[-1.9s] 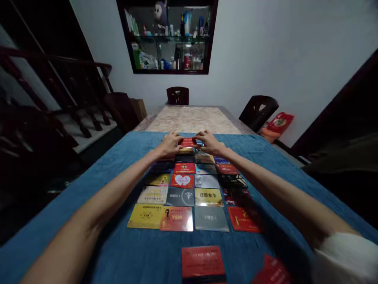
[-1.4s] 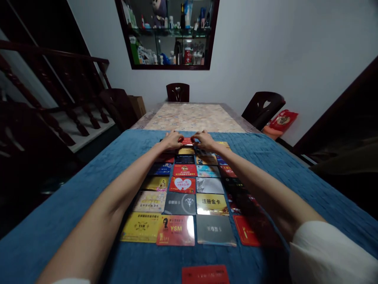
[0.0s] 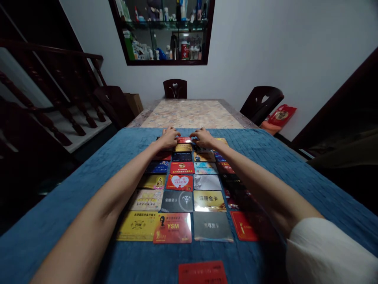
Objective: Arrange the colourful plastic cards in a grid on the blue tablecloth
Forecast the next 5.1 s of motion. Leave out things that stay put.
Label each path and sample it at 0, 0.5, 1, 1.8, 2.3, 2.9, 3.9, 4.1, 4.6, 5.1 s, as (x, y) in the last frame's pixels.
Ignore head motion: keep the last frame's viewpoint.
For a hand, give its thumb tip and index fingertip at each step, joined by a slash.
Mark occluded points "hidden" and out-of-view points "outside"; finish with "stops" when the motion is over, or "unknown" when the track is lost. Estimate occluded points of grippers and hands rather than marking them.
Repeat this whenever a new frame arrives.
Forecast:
red card with black stripe: (203, 275) (203, 275) (203, 275) (203, 275) (203, 268) (202, 267) (203, 241) (204, 237) (203, 236) (201, 230)
left hand: (177, 140)/(180, 138) (178, 147)/(182, 148) (181, 178)/(187, 179) (197, 277)/(204, 273) outside/(203, 282) outside (194, 266)/(198, 265) (189, 255)/(202, 249) (189, 252)/(204, 250) (184, 246)/(201, 245)
right hand: (192, 140)/(189, 137) (199, 142)/(197, 144) (202, 162)/(201, 164) (220, 254)/(212, 248) outside/(216, 279) outside/(215, 281) (227, 258)/(212, 244) (229, 254)/(215, 240) (221, 255)/(212, 238) (215, 252)/(208, 231)

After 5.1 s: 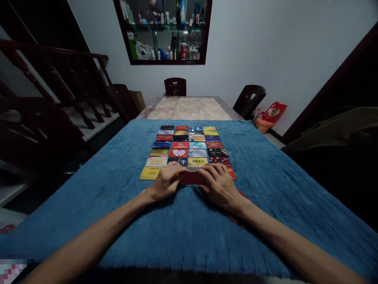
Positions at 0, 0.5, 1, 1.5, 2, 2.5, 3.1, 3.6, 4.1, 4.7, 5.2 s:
red card with black stripe: (192, 177) (193, 176) (194, 173) (196, 170) (195, 152) (188, 132) (183, 124) stops
left hand: (181, 175)/(190, 173) (182, 175)/(190, 170) (185, 179)/(191, 167) (188, 177)/(194, 165) (186, 157)/(192, 148) (180, 138)/(184, 130) (178, 129)/(180, 126) (178, 128)/(180, 127) (177, 130)/(180, 128) (175, 131)/(180, 129) (177, 128)/(180, 127)
right hand: (199, 183)/(194, 171) (201, 180)/(197, 168) (205, 177)/(200, 165) (205, 176)/(201, 162) (204, 159)/(199, 147) (196, 138)/(193, 131) (191, 129)/(189, 126) (188, 129)/(185, 125) (187, 129)/(184, 127) (189, 130)/(185, 128) (192, 129)/(187, 126)

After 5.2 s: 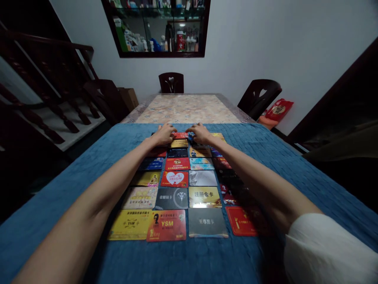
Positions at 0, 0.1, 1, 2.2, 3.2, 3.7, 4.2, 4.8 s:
red card with gold stripe: outside outside outside (270, 270) (215, 244) (215, 239) (211, 222) (210, 215)
red card with black stripe: outside outside outside outside hidden hidden (224, 273) (224, 273)
left hand: (173, 136)/(177, 134) (175, 138)/(177, 136) (206, 194)/(206, 194) outside outside/(218, 267) outside/(216, 274) (201, 250)/(212, 239) (199, 244)/(209, 232)
right hand: (192, 137)/(185, 133) (192, 137)/(186, 133) (215, 164)/(214, 167) (241, 204)/(238, 205) outside/(230, 269) (237, 283)/(226, 266) (233, 243)/(220, 234) (231, 238)/(217, 220)

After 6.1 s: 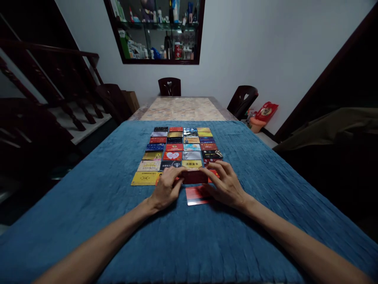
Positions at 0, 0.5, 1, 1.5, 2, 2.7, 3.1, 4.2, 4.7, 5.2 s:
red card with gold stripe: (195, 177) (196, 175) (197, 171) (194, 157) (184, 140) (177, 126) stops
left hand: (182, 177)/(188, 171) (189, 182)/(194, 166) (190, 178)/(194, 164) (187, 165)/(190, 153) (177, 147)/(180, 138) (172, 130)/(174, 127) (173, 130)/(173, 129) stops
right hand: (204, 180)/(198, 168) (205, 181)/(200, 166) (205, 179)/(199, 162) (202, 166)/(196, 151) (192, 146)/(186, 136) (183, 129)/(180, 127) (182, 130)/(180, 127) (181, 132)/(179, 131) (183, 130)/(180, 130) (186, 129)/(183, 130)

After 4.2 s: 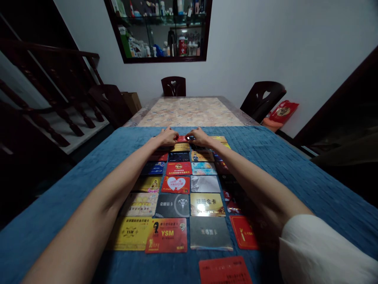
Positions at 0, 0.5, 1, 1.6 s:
left hand: (175, 142)/(176, 141) (174, 140)/(177, 140) (174, 143)/(176, 143) (174, 167)/(177, 167)
right hand: (188, 142)/(185, 140) (190, 139)/(186, 138) (194, 140)/(190, 140) (201, 161)/(199, 164)

